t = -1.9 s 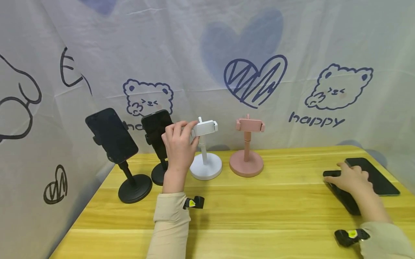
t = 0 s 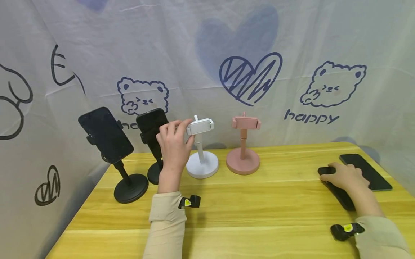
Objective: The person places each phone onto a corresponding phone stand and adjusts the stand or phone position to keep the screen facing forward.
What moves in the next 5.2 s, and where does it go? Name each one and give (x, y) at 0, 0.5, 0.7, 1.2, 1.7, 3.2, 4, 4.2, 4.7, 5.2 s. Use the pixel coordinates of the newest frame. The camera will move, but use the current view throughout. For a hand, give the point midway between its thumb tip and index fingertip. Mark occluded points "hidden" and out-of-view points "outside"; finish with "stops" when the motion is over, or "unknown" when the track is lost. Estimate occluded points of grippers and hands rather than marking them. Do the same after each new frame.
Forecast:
black smartphone: (338, 189) (337, 186) (336, 182) (336, 172) (335, 164) (331, 151) (318, 151) (312, 152) (304, 154) (301, 155)
right hand: (320, 169) (318, 164) (317, 161) (315, 150) (314, 147) (311, 136) (298, 137) (293, 139) (285, 142) (282, 143)

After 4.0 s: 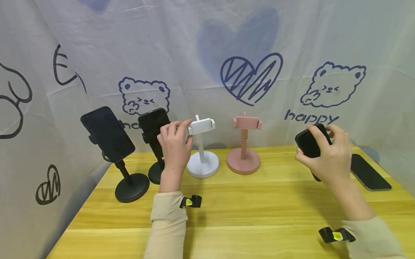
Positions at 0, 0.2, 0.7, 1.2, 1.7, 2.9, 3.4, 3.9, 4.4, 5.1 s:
black smartphone: (318, 151) (312, 152) (305, 154) (301, 155) (297, 156) (278, 161) (271, 161) (265, 156) (258, 151) (249, 145)
right hand: (298, 137) (293, 139) (285, 142) (282, 143) (278, 145) (261, 155) (255, 156) (249, 152) (244, 145) (236, 138)

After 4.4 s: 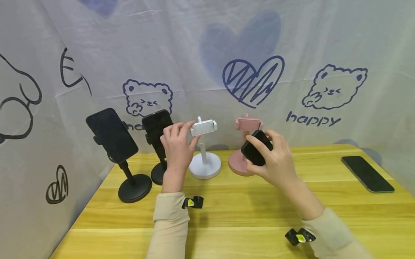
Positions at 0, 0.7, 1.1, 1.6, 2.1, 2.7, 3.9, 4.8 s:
black smartphone: (259, 152) (251, 147) (247, 142) (242, 137) (235, 131) (228, 127) (218, 126) (206, 133)
right hand: (245, 147) (238, 139) (233, 133) (229, 125) (224, 118) (217, 113) (208, 112) (197, 121)

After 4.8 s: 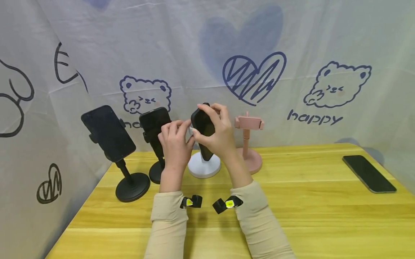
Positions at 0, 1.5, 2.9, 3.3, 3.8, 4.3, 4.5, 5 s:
left hand: (194, 127) (197, 129) (199, 129) (200, 129) (202, 130) (199, 129) (198, 129) (192, 126)
right hand: (196, 119) (200, 118) (203, 116) (204, 116) (205, 116) (203, 115) stops

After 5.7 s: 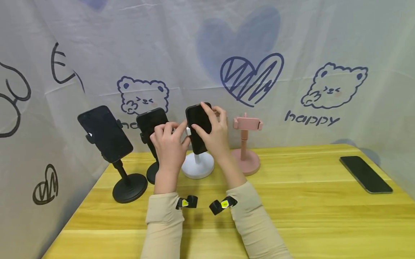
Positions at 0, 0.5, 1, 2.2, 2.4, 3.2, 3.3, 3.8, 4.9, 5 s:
left hand: (187, 127) (187, 126) (186, 127) (188, 127) (190, 127) (208, 129) (211, 130) (220, 132) (237, 134) (237, 133)
right hand: (196, 115) (197, 115) (199, 117) (209, 111) (214, 113) (238, 119) (243, 120) (259, 126) (292, 133) (294, 133)

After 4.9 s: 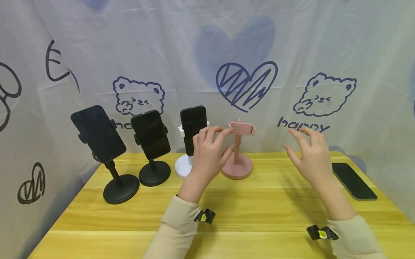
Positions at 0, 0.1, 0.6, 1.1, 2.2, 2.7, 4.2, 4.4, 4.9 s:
left hand: (230, 137) (231, 137) (233, 130) stops
right hand: (283, 138) (285, 138) (298, 139) (312, 136) (333, 139) (335, 144) (330, 160) stops

